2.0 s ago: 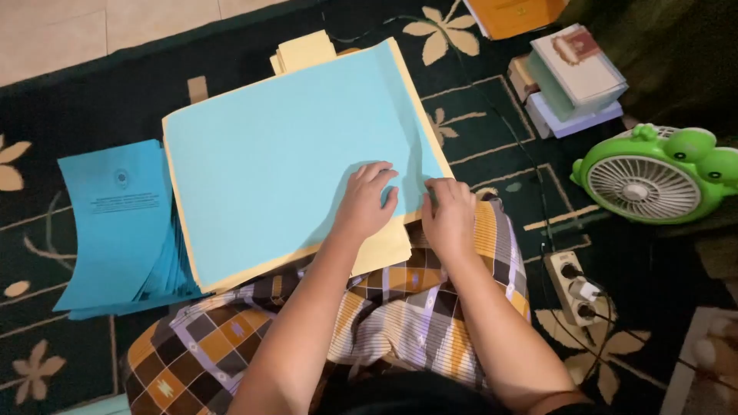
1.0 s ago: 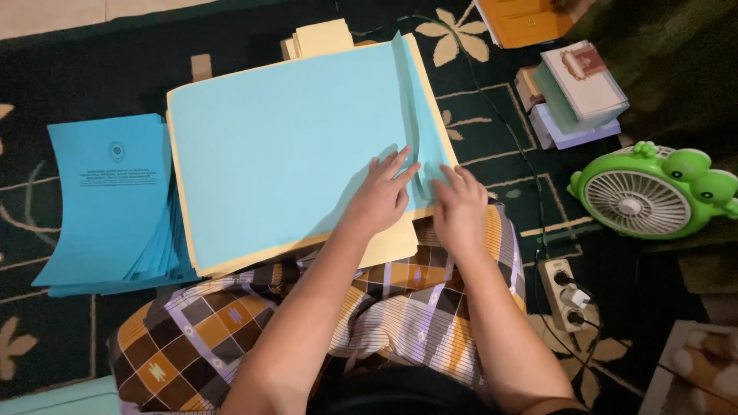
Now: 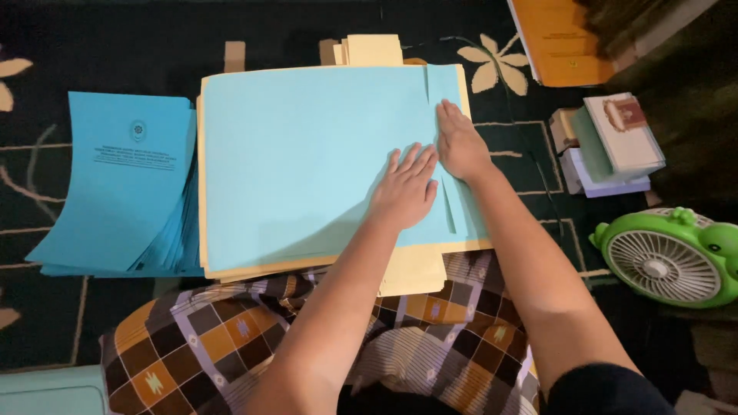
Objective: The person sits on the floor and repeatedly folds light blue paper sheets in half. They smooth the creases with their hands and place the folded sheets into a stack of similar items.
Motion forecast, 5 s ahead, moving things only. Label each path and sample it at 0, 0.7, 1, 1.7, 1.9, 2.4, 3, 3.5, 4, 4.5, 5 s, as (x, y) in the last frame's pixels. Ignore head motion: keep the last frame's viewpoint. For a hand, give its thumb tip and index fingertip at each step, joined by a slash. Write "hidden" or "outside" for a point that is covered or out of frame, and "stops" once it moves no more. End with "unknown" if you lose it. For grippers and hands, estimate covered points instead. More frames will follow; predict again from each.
light blue paper folder sheet: (334, 161) (327, 161) (331, 162) (328, 160) (329, 162) (333, 165) (329, 170) (310, 170) (306, 171) (306, 174) (319, 166)
left hand: (435, 183)/(436, 155) (425, 173)/(420, 143) (425, 174)/(423, 145) (423, 173)/(422, 145) (423, 172)/(423, 145) (411, 218)/(418, 190) (347, 251)/(363, 238) (259, 203)/(286, 193) (258, 224)/(246, 200) (293, 224)/(265, 190) (311, 215)/(293, 184)
right hand: (442, 132)/(439, 107) (430, 90)/(432, 71) (448, 173)/(448, 146) (422, 87)/(425, 70) (438, 134)/(439, 114) (456, 220)/(455, 201) (482, 205)/(487, 195) (315, 255)/(291, 240) (407, 240)/(387, 210) (368, 237)/(376, 203) (343, 110)/(359, 83)

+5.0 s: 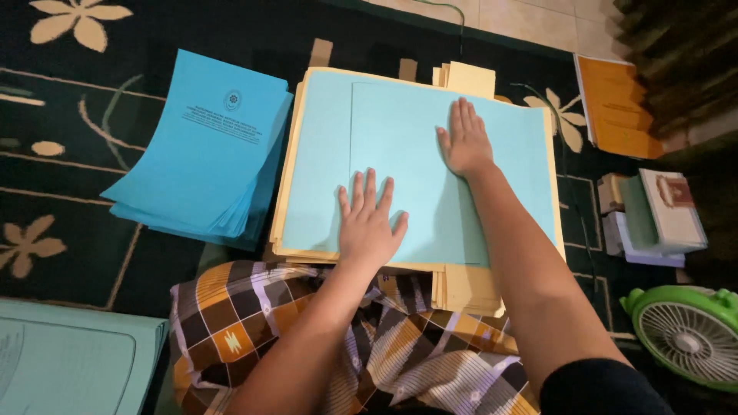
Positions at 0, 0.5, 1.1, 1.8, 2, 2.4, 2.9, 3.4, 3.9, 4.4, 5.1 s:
light blue paper folder sheet: (409, 171) (411, 173) (394, 182) (408, 172) (412, 173) (411, 176) (408, 177) (412, 175) (412, 178) (410, 175) (403, 172)
left hand: (405, 214)/(390, 181) (395, 212)/(384, 182) (365, 227)/(345, 198) (373, 220)/(352, 192) (387, 214)/(364, 184) (386, 140)/(370, 114) (380, 113)/(370, 92) (366, 221)/(357, 191) (367, 237)/(358, 204) (398, 248)/(361, 206) (399, 241)/(365, 199)
right hand: (439, 126)/(455, 105) (445, 193)/(460, 168) (350, 140)/(350, 111) (432, 151)/(451, 131) (442, 193)/(459, 171) (444, 155)/(459, 134) (418, 122)/(429, 98) (450, 196)/(465, 173) (409, 224)/(426, 191) (430, 199)/(455, 178) (372, 103)/(382, 78)

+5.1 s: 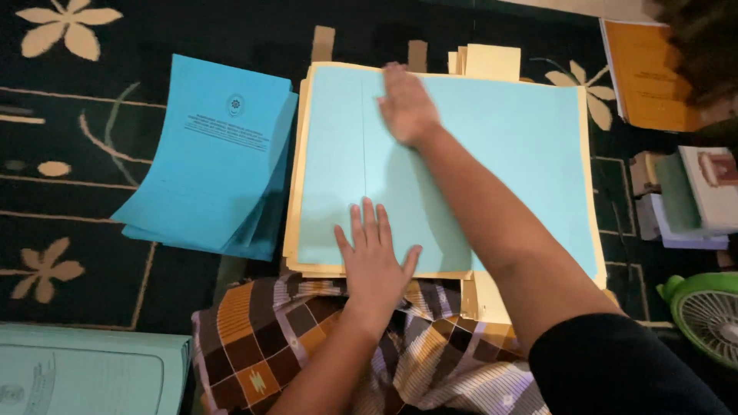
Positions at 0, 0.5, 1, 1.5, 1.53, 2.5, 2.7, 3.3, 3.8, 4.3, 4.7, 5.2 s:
light blue paper folder sheet: (417, 171) (428, 170) (426, 169) (425, 177) (427, 171) (174, 264) (52, 343) (107, 365) (94, 378) (100, 369) (100, 373) (104, 358)
left hand: (418, 246)/(379, 204) (433, 283)/(394, 215) (425, 295)/(382, 224) (435, 276)/(436, 233) (432, 275)/(434, 237) outside outside outside outside outside outside outside
right hand: (379, 96)/(387, 67) (467, 181)/(485, 158) (465, 233)/(498, 221) (483, 294)/(469, 261) (496, 297)/(468, 264) (250, 348)/(250, 337) (101, 375)/(76, 364) (149, 333)/(142, 318) (118, 367)/(97, 347) (144, 343)/(136, 316) (137, 365)/(141, 327) (86, 375)/(72, 338)

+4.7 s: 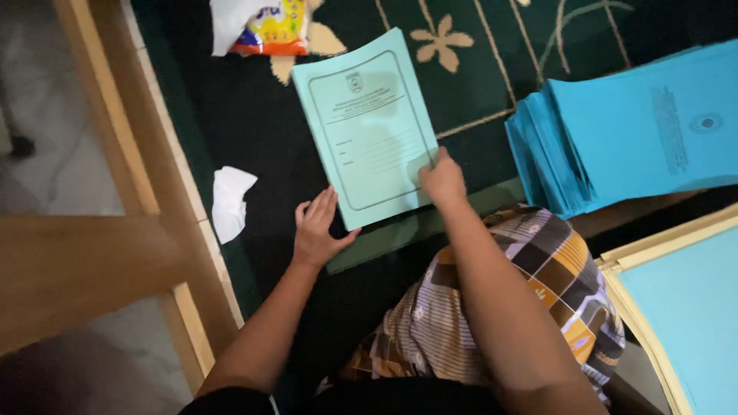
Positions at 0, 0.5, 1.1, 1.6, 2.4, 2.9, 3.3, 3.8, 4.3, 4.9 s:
light blue paper folder sheet: (367, 131) (385, 140) stops
light blue paper folder sheet: (692, 317) (692, 317) (692, 317) (692, 317) (692, 317) (698, 315) (699, 323) (685, 305) (679, 308) (670, 307)
left hand: (358, 229)/(336, 193) (357, 229)/(335, 194) (610, 332)/(617, 327) outside outside outside outside outside outside outside
right hand: (422, 169)/(442, 151) (463, 157)/(483, 129) outside outside outside outside outside outside outside outside

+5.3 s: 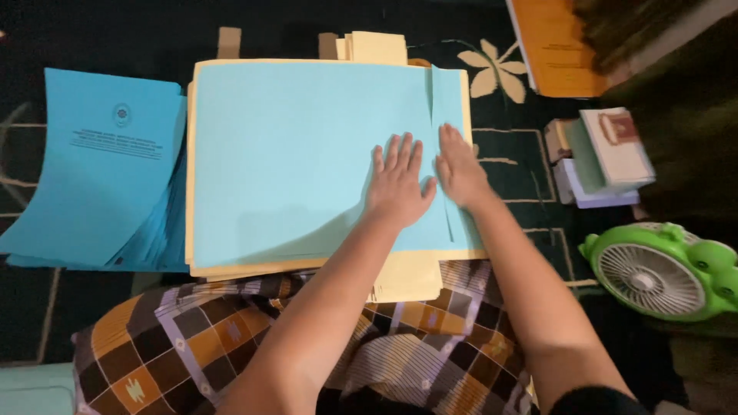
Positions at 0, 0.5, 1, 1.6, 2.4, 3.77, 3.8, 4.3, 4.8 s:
light blue paper folder sheet: (329, 161) (326, 161) (322, 161) (325, 160) (336, 163) (285, 180) (286, 180) (293, 180) (310, 173)
left hand: (434, 180)/(418, 145) (430, 175)/(421, 142) (426, 175)/(419, 144) (424, 175)/(422, 144) (417, 171)/(414, 155) (232, 205)/(217, 180) (229, 204)/(214, 180) (235, 206)/(226, 178) (284, 197)/(264, 162)
right hand: (440, 157)/(442, 129) (440, 132)/(439, 107) (439, 156)/(437, 128) (438, 155)/(441, 129) (461, 220)/(464, 209) (319, 281)/(330, 227) (318, 287)/(327, 228) (340, 261)/(349, 225) (340, 177)/(358, 144)

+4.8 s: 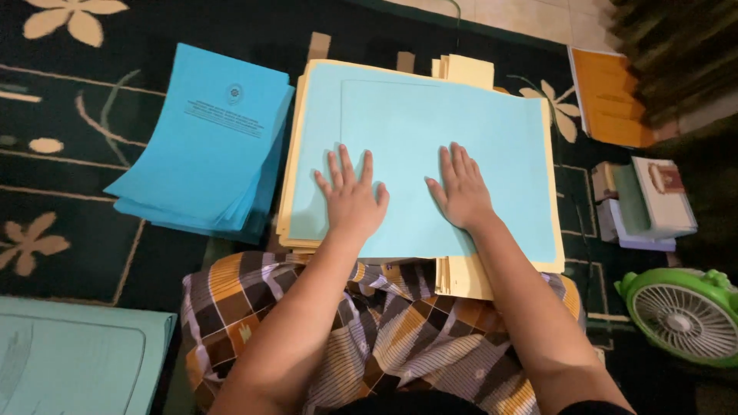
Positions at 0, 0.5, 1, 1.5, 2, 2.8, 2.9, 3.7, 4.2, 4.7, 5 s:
left hand: (382, 188)/(367, 155) (418, 217)/(407, 177) (417, 215)/(404, 175) (367, 188)/(345, 164) (364, 202)/(346, 173) (387, 217)/(370, 189) (389, 210)/(370, 181) (369, 102)/(350, 76) (392, 224)/(375, 191) (393, 262)/(385, 218) (383, 256)/(381, 218)
right hand: (428, 178)/(444, 152) (434, 227)/(447, 195) (422, 122)/(434, 101) (404, 174)/(419, 146) (337, 123)/(332, 94) (433, 196)/(448, 170) (432, 197)/(447, 172) (426, 115)/(440, 89) (435, 205)/(448, 178) (409, 227)/(421, 194) (472, 195)/(462, 182)

